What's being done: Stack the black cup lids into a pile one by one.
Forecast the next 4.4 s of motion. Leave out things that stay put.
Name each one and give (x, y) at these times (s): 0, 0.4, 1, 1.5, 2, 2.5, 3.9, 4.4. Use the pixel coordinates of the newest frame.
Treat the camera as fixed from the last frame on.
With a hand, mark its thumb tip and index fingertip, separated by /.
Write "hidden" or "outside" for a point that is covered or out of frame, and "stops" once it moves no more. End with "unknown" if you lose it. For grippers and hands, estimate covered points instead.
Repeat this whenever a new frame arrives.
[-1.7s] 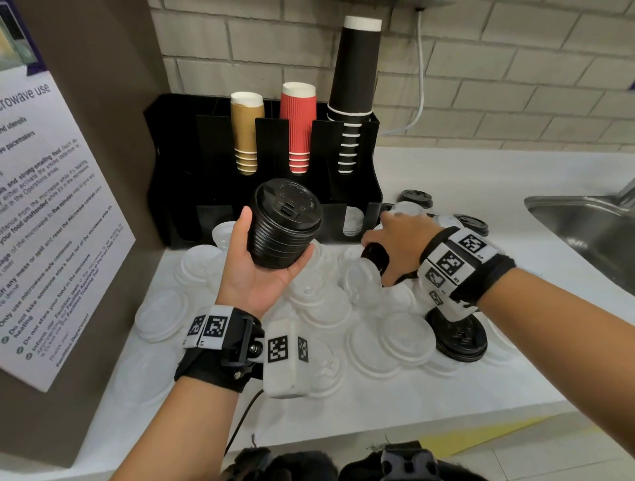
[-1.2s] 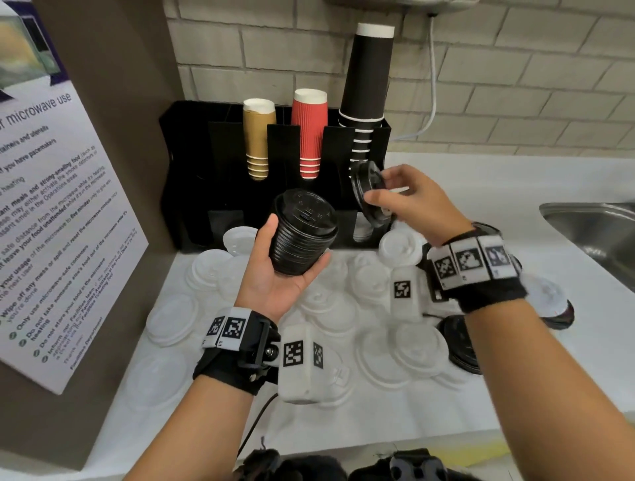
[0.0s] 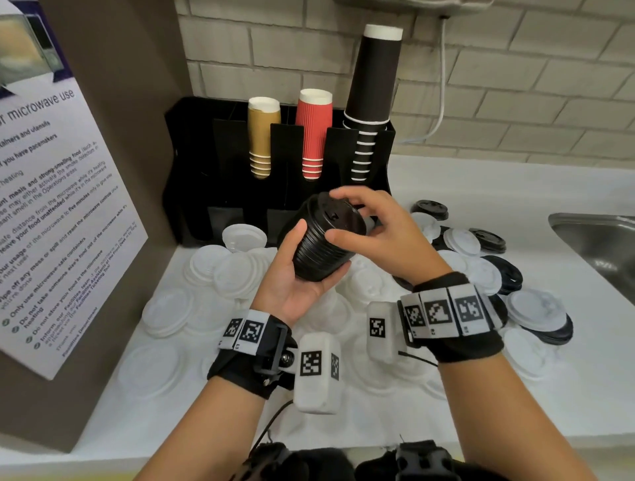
stack of black cup lids: (323, 241) (302, 222) (306, 230) (324, 236) (341, 245) (345, 252) (319, 239) (333, 241)
black cup lid: (458, 357) (458, 357) (460, 355) (444, 336) (386, 228) (367, 230) hidden hidden
black cup lid: (497, 310) hidden hidden hidden hidden hidden (485, 310) (478, 258)
left hand: (306, 222)/(333, 223) (276, 209)/(305, 207) (279, 214)/(310, 215) (296, 222)/(330, 222) (329, 228)/(349, 227) (332, 235)/(349, 234) (292, 228)/(324, 226) (311, 230)/(341, 229)
right hand: (329, 233)/(332, 192) (404, 375)/(380, 319) (473, 385)/(421, 321) (458, 364)/(425, 310) (374, 245)/(381, 192) (360, 245)/(353, 197) (464, 320)/(465, 287) (469, 270)/(463, 228)

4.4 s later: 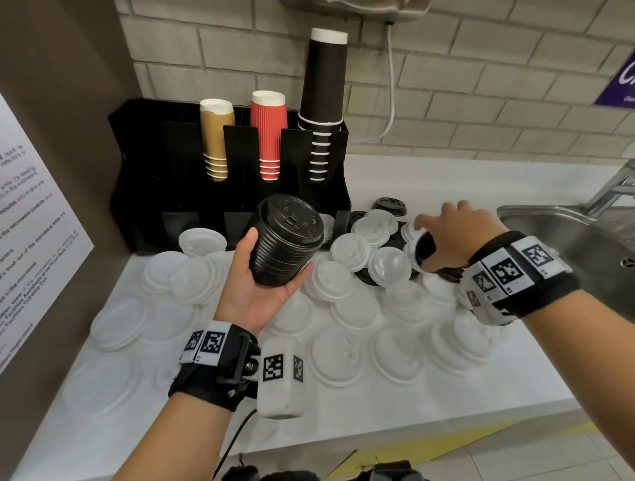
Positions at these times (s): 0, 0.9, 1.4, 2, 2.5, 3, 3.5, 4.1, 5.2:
stack of black cup lids: (285, 240) (307, 249) (308, 247) (291, 226) (296, 228) (311, 234) (323, 232) (330, 241) (290, 229)
black cup lid: (428, 250) (323, 225) (323, 223) hidden hidden hidden hidden hidden hidden
black cup lid: (503, 313) (503, 313) (503, 313) (503, 313) (503, 313) (491, 304) (425, 223) (369, 213) hidden
white cup lid: (493, 295) (493, 295) (493, 295) (493, 295) (469, 287) (442, 287) hidden hidden hidden
left hand: (261, 230)/(294, 228) (293, 239)/(307, 232) (293, 236)/(309, 232) (268, 219)/(302, 213) (275, 222)/(308, 215) (283, 224)/(322, 223) (302, 223)/(327, 222) (315, 233)/(328, 230) (266, 224)/(290, 222)
right hand: (419, 261)/(414, 222) (324, 239)/(309, 195) (325, 240)/(305, 193) (467, 274)/(474, 254) (471, 297)/(461, 261) (466, 307)/(470, 279) (394, 232)/(396, 195) (345, 224)/(336, 186) (376, 281)/(376, 242)

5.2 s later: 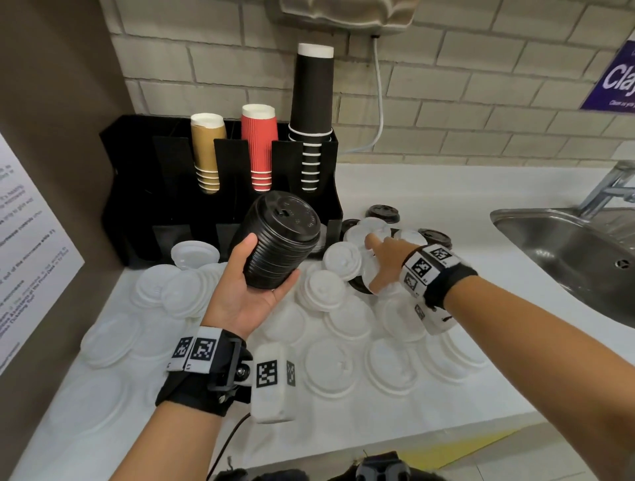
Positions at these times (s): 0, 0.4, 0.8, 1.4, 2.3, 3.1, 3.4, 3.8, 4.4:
black cup lid: (359, 285) (359, 285) (368, 273) (364, 253) (344, 257) (297, 220) (294, 221) hidden hidden
white cup lid: (375, 270) (365, 312) stops
left hand: (255, 236)/(280, 233) (255, 232)/(279, 229) (251, 232)/(275, 229) (247, 230)/(268, 230) (249, 237)/(272, 235) (266, 243)/(286, 240) (267, 241)/(288, 237) (250, 235)/(280, 232) (251, 227)/(279, 227)
right hand: (369, 290)/(369, 250) (376, 279)/(377, 269) (367, 282)/(364, 260) (362, 265)/(352, 227) (338, 265)/(342, 244) (307, 228)/(287, 189) (302, 232)/(283, 191) (361, 202)/(362, 194) (390, 250)/(385, 246)

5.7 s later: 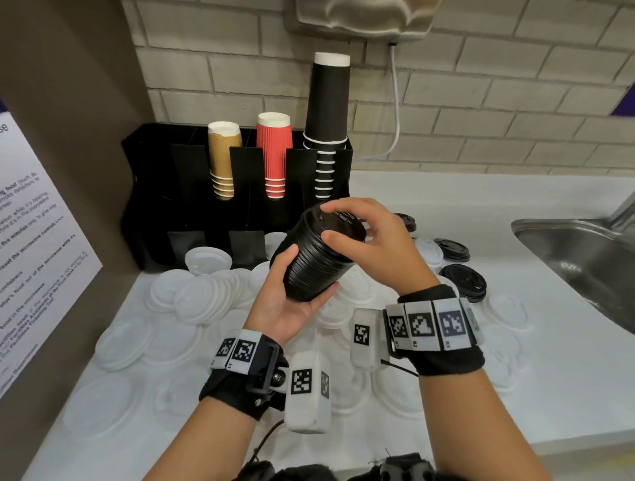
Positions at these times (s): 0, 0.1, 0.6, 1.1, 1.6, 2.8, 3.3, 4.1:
stack of black cup lids: (319, 257) (319, 258) (321, 254) (302, 240) (306, 239) (315, 246) (300, 233) (287, 218)
black cup lid: (463, 282) (463, 282) (463, 282) (463, 282) (465, 271) (334, 207) hidden hidden
left hand: (300, 246)/(315, 244) (298, 246)/(312, 245) (300, 242)/(320, 244) (271, 233)/(305, 231) (276, 233)/(310, 235) (294, 237)/(311, 237) (269, 228)/(298, 226) (258, 212)/(284, 211)
right hand: (325, 233)/(323, 205) (325, 236)/(324, 206) (323, 237)/(324, 208) (455, 245)/(462, 246) (443, 260)/(458, 247) (328, 230)/(310, 191) (392, 191)/(391, 183) (395, 247)/(397, 230)

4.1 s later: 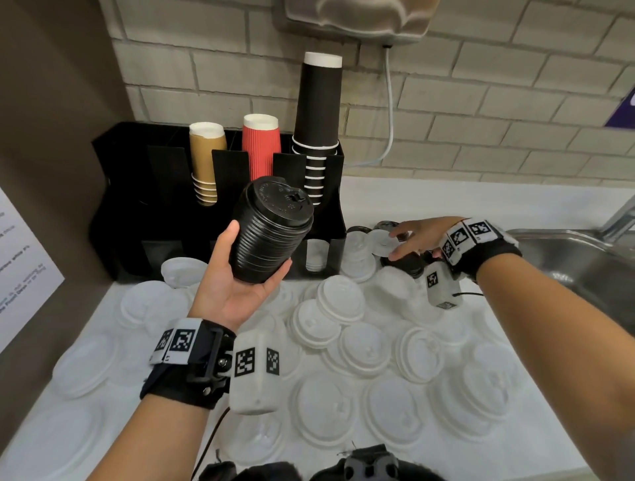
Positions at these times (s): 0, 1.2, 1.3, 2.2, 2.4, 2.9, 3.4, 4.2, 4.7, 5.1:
stack of black cup lids: (270, 230) (273, 237) (273, 239) (280, 243) (271, 233) (253, 219) (246, 213) (265, 234) (278, 236) (277, 233)
black cup lid: (405, 264) (318, 201) (306, 208) (293, 211) hidden hidden hidden hidden hidden hidden
black cup lid: (358, 230) (358, 230) (358, 230) (358, 230) (358, 230) (356, 234) (358, 241) (300, 203) (297, 201) (293, 199)
left hand: (237, 224)/(267, 221) (245, 231)/(274, 231) (246, 232)/(273, 233) (250, 234)/(275, 236) (237, 229)/(266, 229) (219, 216)/(252, 216) (212, 211)/(246, 211) (237, 227)/(267, 228) (252, 232)/(272, 233) (251, 229)/(274, 231)
right hand: (387, 260)/(389, 240) (308, 216)/(334, 174) (293, 223)/(314, 181) (279, 224)/(282, 188) (350, 172)/(352, 160) (351, 233)/(357, 245) (343, 249)/(347, 238) (295, 221)/(311, 181) (293, 212)/(291, 182) (286, 218)/(285, 190)

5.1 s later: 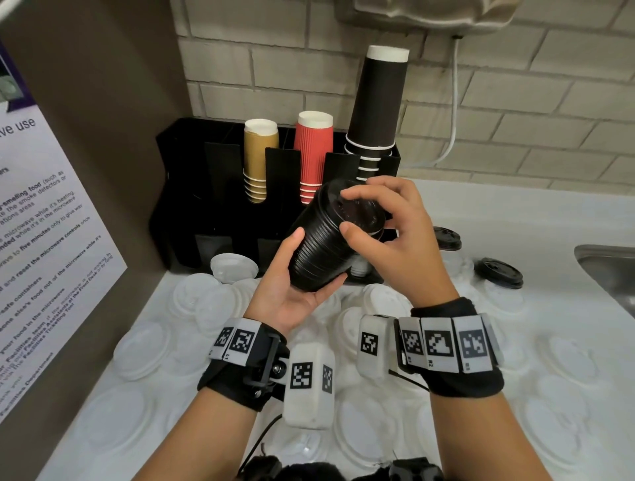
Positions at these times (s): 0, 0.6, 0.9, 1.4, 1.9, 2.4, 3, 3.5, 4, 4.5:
stack of black cup lids: (330, 239) (334, 239) (333, 231) (324, 206) (323, 211) (321, 218) (336, 222) stops
black cup lid: (498, 273) (498, 273) (498, 273) (489, 272) (490, 247) (369, 188) (359, 179) (359, 178) (360, 162) (345, 180)
left hand: (305, 233)/(326, 236) (311, 233)/(332, 237) (300, 227)/(325, 229) (294, 203)/(321, 204) (289, 209)/(319, 210) (293, 215)/(319, 215) (307, 220)/(328, 221) (304, 217)/(329, 219) stops
right hand: (344, 225)/(345, 195) (352, 221)/(348, 194) (384, 195)/(384, 168) (472, 266)/(482, 278) (478, 233)/(499, 226) (365, 210)/(370, 153) (346, 217)/(337, 153) (345, 220)/(330, 156) (347, 196)/(333, 135) (342, 217)/(316, 156)

